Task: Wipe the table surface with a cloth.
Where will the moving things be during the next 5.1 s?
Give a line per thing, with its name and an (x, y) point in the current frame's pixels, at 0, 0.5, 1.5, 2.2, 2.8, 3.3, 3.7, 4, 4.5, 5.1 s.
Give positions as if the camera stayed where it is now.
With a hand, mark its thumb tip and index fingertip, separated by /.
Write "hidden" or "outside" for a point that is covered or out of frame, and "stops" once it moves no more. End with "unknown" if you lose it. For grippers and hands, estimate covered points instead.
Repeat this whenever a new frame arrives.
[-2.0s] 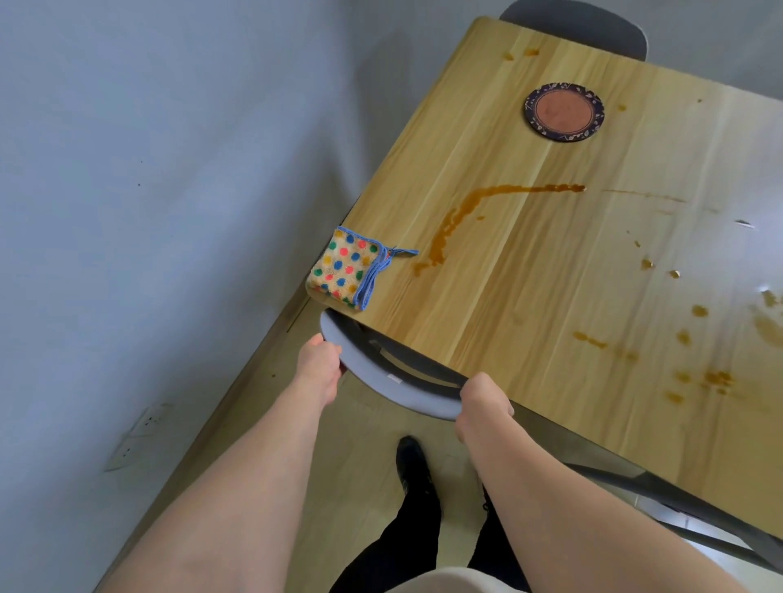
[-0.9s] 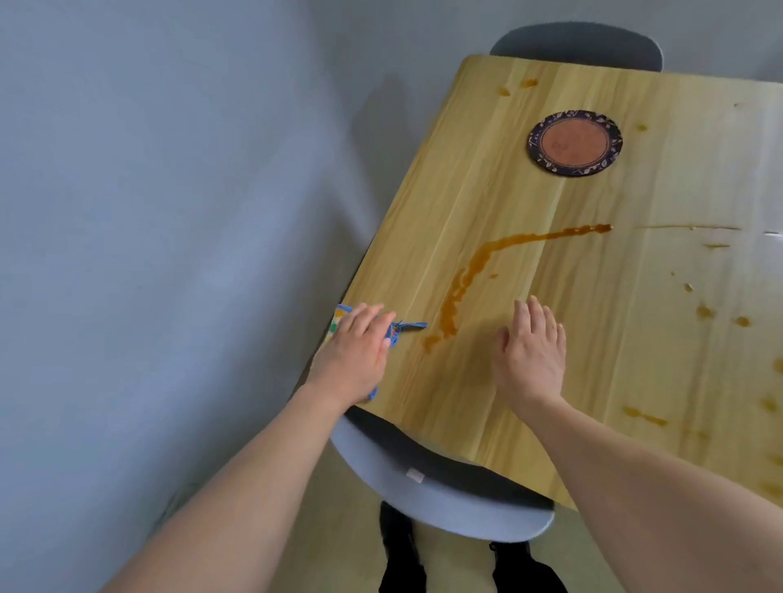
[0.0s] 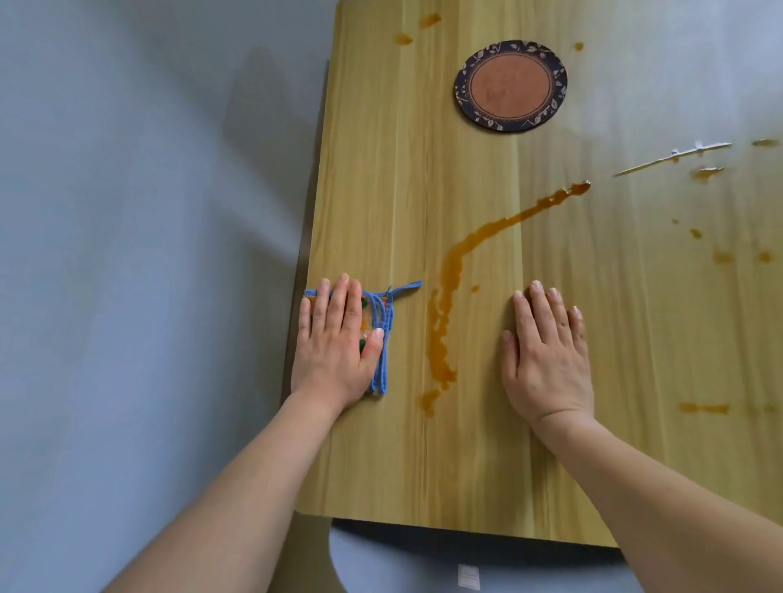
polka-dot cloth with blue trim: (344, 340) (350, 288) (350, 283) (355, 212) (364, 149) (368, 109) (371, 74) (370, 48) (372, 25) (420, 20)
left hand: (373, 328)/(349, 282) (377, 271)/(363, 229) (378, 264)/(362, 224) (380, 184)/(366, 149) (387, 121)/(373, 84) (391, 80)/(378, 46) (394, 47)/(379, 14) (394, 22)/outside outside outside
right hand: (511, 332)/(525, 294) (512, 333)/(526, 295) (512, 324)/(521, 303) (423, 160)/(424, 132) (421, 161)/(432, 137) (456, 26)/(468, 17) (468, 43)/outside (464, 43)/outside (476, 39)/outside (477, 39)/outside

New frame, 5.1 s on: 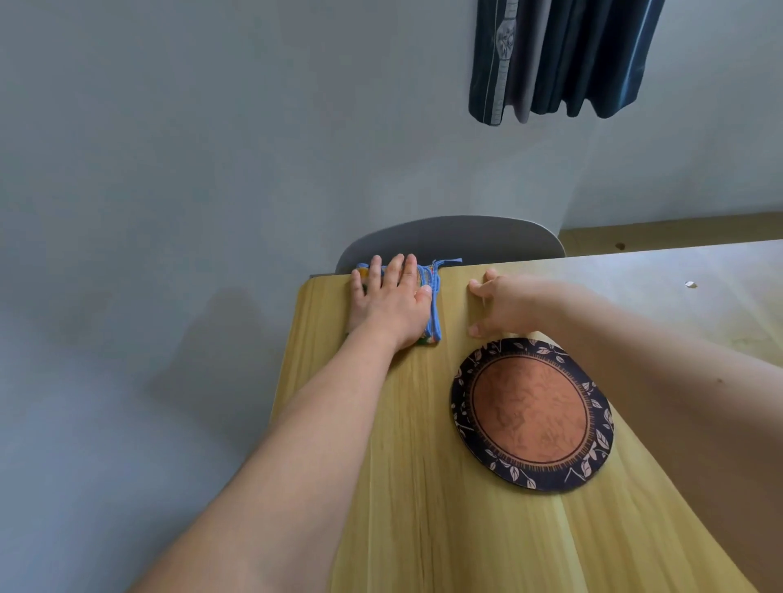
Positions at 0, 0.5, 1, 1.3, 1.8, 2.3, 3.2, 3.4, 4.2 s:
polka-dot cloth with blue trim: (396, 302) (404, 305) (403, 344) (403, 354) (402, 354) (402, 355) (402, 354) (402, 353) (401, 369)
left hand: (421, 282)/(407, 252) (428, 285)/(415, 255) (429, 324)/(413, 287) (430, 333)/(414, 294) (432, 334)/(415, 293) (431, 334)/(414, 293) (431, 334)/(414, 292) (431, 334)/(414, 293) (430, 348)/(415, 306)
right hand: (468, 330)/(470, 277) (468, 330)/(470, 276) (467, 330)/(470, 274) (478, 322)/(476, 298) (497, 354)/(475, 331) (494, 356)/(484, 332) (498, 355)/(495, 335) (497, 355)/(494, 332) (499, 330)/(489, 330)

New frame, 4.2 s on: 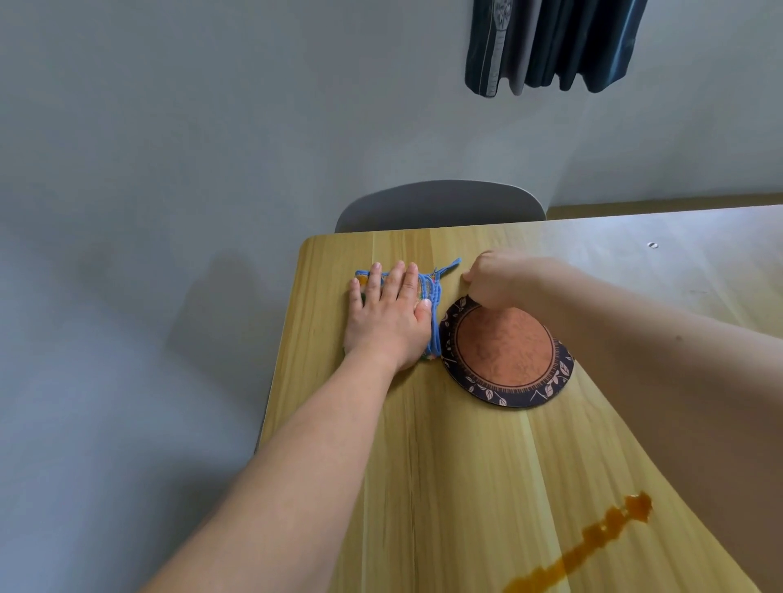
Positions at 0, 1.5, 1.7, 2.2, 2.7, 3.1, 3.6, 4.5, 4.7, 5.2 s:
polka-dot cloth with blue trim: (395, 314) (397, 413) (398, 413) (398, 413) (396, 412) (396, 413) (401, 460) outside outside outside
round brown coaster with dark floral rim: (505, 347) (482, 292) (424, 253) (370, 284) stops
left hand: (422, 295)/(408, 259) (431, 389)/(405, 336) (431, 388)/(406, 338) (429, 393)/(405, 349) (430, 387)/(413, 335) (429, 392)/(415, 342) (437, 441)/(417, 384) outside/(420, 510) outside/(423, 530) outside/(430, 592)
right hand: (483, 280)/(474, 284) (491, 233)/(470, 232) (464, 217)/(443, 206) (433, 254)/(432, 227) (478, 410)/(474, 347) (478, 410)/(473, 342) (496, 446)/(491, 387) outside/(584, 572) outside/(584, 571) outside/(585, 581)

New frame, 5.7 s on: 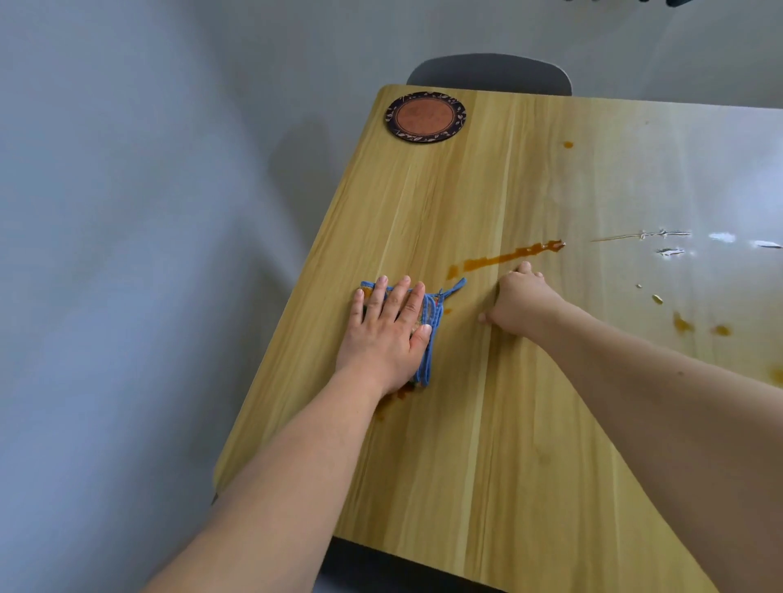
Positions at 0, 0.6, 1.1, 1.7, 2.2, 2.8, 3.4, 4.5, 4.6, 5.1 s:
polka-dot cloth with blue trim: (395, 334) (379, 396) (362, 474) (367, 480) (395, 492) (439, 481) (449, 400) (467, 285) (469, 275) (477, 237)
left hand: (422, 321)/(414, 279) (408, 380)/(401, 334) (397, 458)/(387, 400) (385, 448)/(355, 390) (424, 457)/(386, 399) (471, 440)/(432, 385) (475, 365)/(438, 318) (497, 256)/(461, 224) (498, 246)/(464, 214) (502, 211)/(472, 181)
right hand: (479, 315)/(506, 282) (473, 355)/(499, 315) (478, 363)/(499, 321) (477, 364)/(499, 321) (516, 350)/(526, 316) (518, 360)/(557, 281) (521, 361)/(545, 310) (553, 213)/(566, 215) (564, 178)/(561, 182) (554, 197)/(566, 141)

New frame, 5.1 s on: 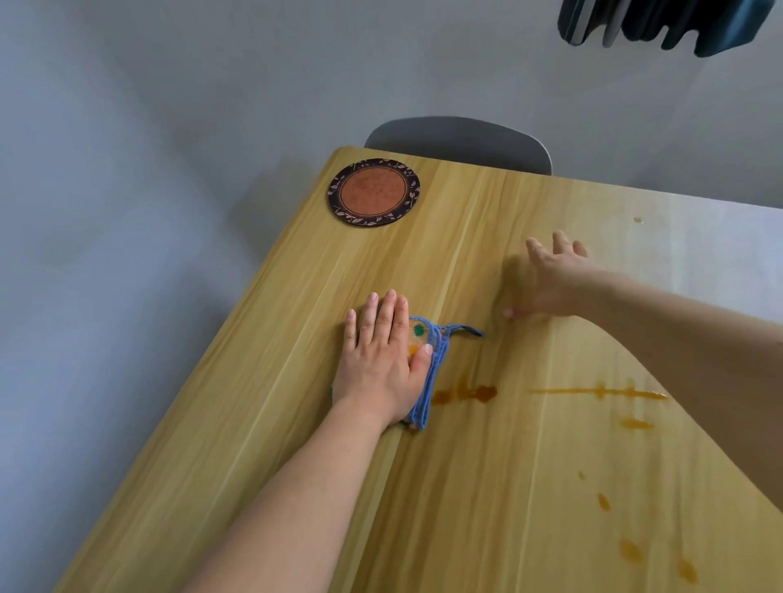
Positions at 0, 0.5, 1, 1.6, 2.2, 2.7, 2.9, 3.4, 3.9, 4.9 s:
polka-dot cloth with blue trim: (391, 368) (412, 324) (434, 271) (456, 211) (463, 198) (506, 202) (505, 202) (507, 202) (501, 247) (469, 352)
left hand: (424, 339)/(396, 292) (443, 296)/(417, 254) (464, 246)/(440, 209) (481, 188)/(458, 158) (487, 176)/(465, 150) (534, 180)/(510, 152) (535, 181)/(519, 151) (536, 184)/(527, 157) (530, 230)/(522, 197) (501, 333)/(490, 288)
right hand: (503, 314)/(529, 239) (520, 272)/(556, 195) (518, 273)/(577, 207) (519, 275)/(577, 207) (523, 273)/(579, 205) (524, 269)/(582, 206) (544, 289)/(590, 222) (548, 299)/(590, 228) (547, 298)/(590, 227) (548, 318)/(576, 276)

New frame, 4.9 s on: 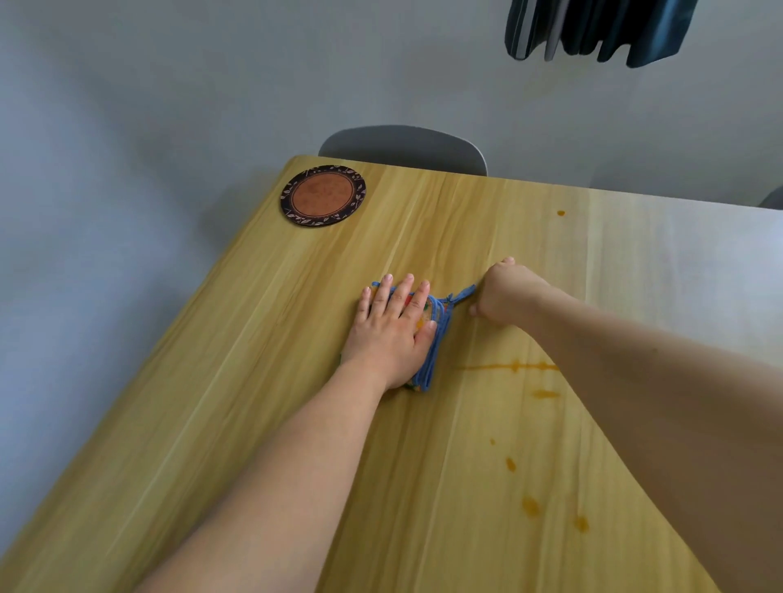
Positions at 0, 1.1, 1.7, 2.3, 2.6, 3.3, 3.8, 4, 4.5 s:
polka-dot cloth with blue trim: (400, 336) (335, 512) outside outside outside outside (368, 571) (379, 521) (398, 440)
left hand: (428, 317)/(419, 277) (370, 494)/(361, 429) outside/(307, 562) outside outside outside/(376, 565) (410, 541)/(392, 460) (419, 488)/(403, 422) (435, 414)/(420, 357)
right hand: (474, 303)/(502, 265) outside/(431, 475) outside/(430, 507) outside/(429, 501) outside/(434, 504) (519, 485)/(526, 448) (513, 383)/(520, 360) (521, 340)/(529, 317) (520, 307)/(525, 308)

